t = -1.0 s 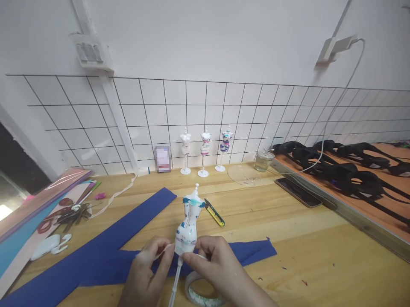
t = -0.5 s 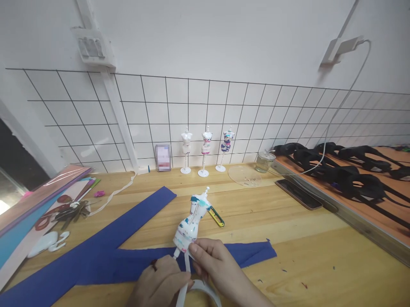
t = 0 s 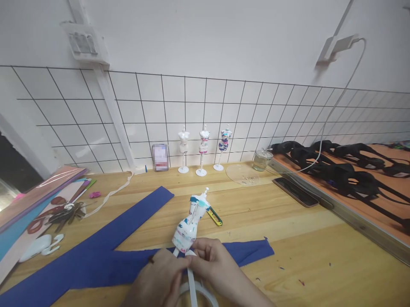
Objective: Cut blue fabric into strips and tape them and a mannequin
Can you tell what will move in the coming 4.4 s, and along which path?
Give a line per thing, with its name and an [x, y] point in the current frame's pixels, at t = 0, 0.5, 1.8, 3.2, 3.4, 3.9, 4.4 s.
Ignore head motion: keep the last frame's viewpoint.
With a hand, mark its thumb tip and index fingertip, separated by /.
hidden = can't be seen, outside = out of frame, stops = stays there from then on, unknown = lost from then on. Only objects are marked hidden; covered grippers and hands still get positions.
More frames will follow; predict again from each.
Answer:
small white mannequin with teal and pink patches: [191, 223] [188, 225] [191, 250] [174, 270] [168, 266] [176, 264] [180, 270]
roll of white double-sided tape: [197, 298] [201, 306] outside outside outside outside outside
yellow and black thread snips: [215, 216] [215, 216] [215, 216] [209, 212] [209, 244] outside outside
right hand: [182, 261]/[176, 261] [181, 266]/[173, 272] outside/[164, 290] [207, 219]/[208, 216] [210, 237]/[211, 249] outside/[207, 305] outside

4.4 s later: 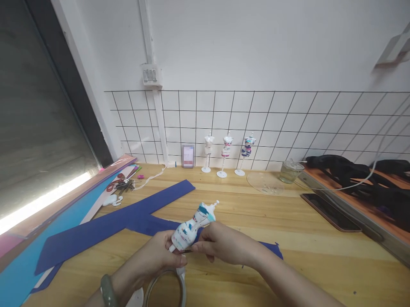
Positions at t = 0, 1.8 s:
small white mannequin with teal and pink patches: [193, 226] [147, 216]
roll of white double-sided tape: [165, 292] [203, 270]
yellow and black thread snips: [192, 250] [242, 213]
left hand: [192, 265]/[193, 244] [159, 234]/[160, 231]
right hand: [195, 247]/[207, 259] [204, 272]/[210, 285]

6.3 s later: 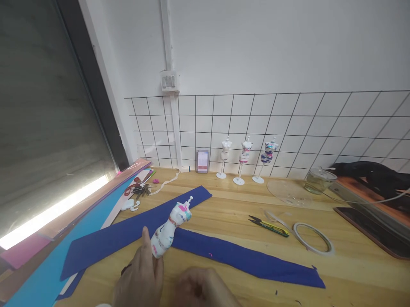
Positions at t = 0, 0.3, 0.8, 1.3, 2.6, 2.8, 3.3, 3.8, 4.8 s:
small white mannequin with teal and pink patches: [170, 227] [189, 224] [199, 224] [210, 206] [211, 212] [211, 213] [210, 215] [208, 214] [199, 206]
left hand: [151, 255]/[148, 229] [171, 252]/[170, 226] [184, 248]/[174, 228] [193, 224]/[192, 204] [192, 224]/[196, 206] [191, 224]/[195, 206] [191, 223]/[197, 210] [190, 223]/[193, 225] [188, 220]/[182, 203]
right hand: [178, 294]/[176, 277] [208, 225]/[210, 209] [221, 218]/[213, 217] [226, 199]/[221, 201] [224, 198]/[220, 202] [223, 203]/[217, 203] [222, 201]/[219, 204] [221, 205]/[216, 205] [226, 191]/[221, 189]

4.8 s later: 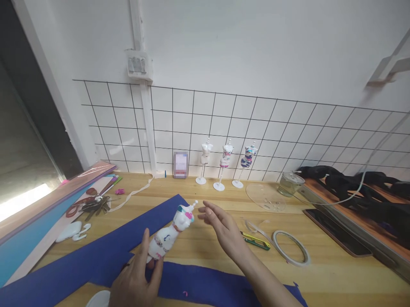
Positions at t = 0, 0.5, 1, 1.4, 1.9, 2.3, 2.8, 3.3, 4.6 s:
small white mannequin with teal and pink patches: [172, 230] [180, 239] [184, 241] [183, 244] [146, 231] [126, 228] [170, 231] [245, 170] [236, 174]
shorter blue fabric strip with uneven edges: [197, 284] [197, 284] [197, 284] [197, 284] [197, 284] [197, 284] [174, 278] [201, 270] [205, 276]
left hand: [156, 254]/[148, 230] [159, 258]/[159, 235] [159, 260]/[167, 239] [157, 262]/[167, 251] [142, 252]/[124, 230] [139, 264]/[143, 261] [176, 275]/[167, 244] [183, 291]/[188, 270] [184, 292]/[197, 286]
right hand: [207, 210]/[201, 205] [203, 225]/[196, 216] [205, 223]/[199, 225] [203, 229]/[195, 231] [201, 227]/[196, 214] outside [186, 284]/[186, 297] [225, 207]/[228, 215] unknown

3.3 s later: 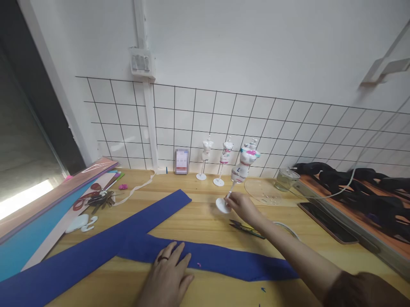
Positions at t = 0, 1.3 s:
small white mannequin with teal and pink patches: [244, 165] [236, 169]
left hand: [187, 274]/[191, 256] [188, 274]/[200, 269]

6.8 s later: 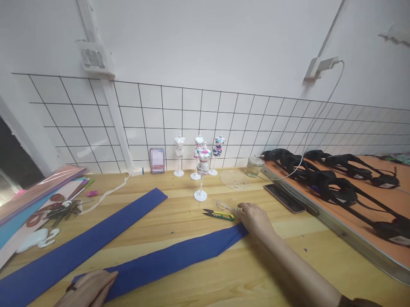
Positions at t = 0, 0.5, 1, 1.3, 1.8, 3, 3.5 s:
shorter blue fabric strip with uneven edges: [173, 258] [176, 257] [168, 260] [170, 260] [170, 260] [159, 270] [161, 269]
right hand: [238, 211]/[238, 210] [244, 211]/[240, 210] [238, 214]/[235, 212] [233, 251]/[224, 255] unknown

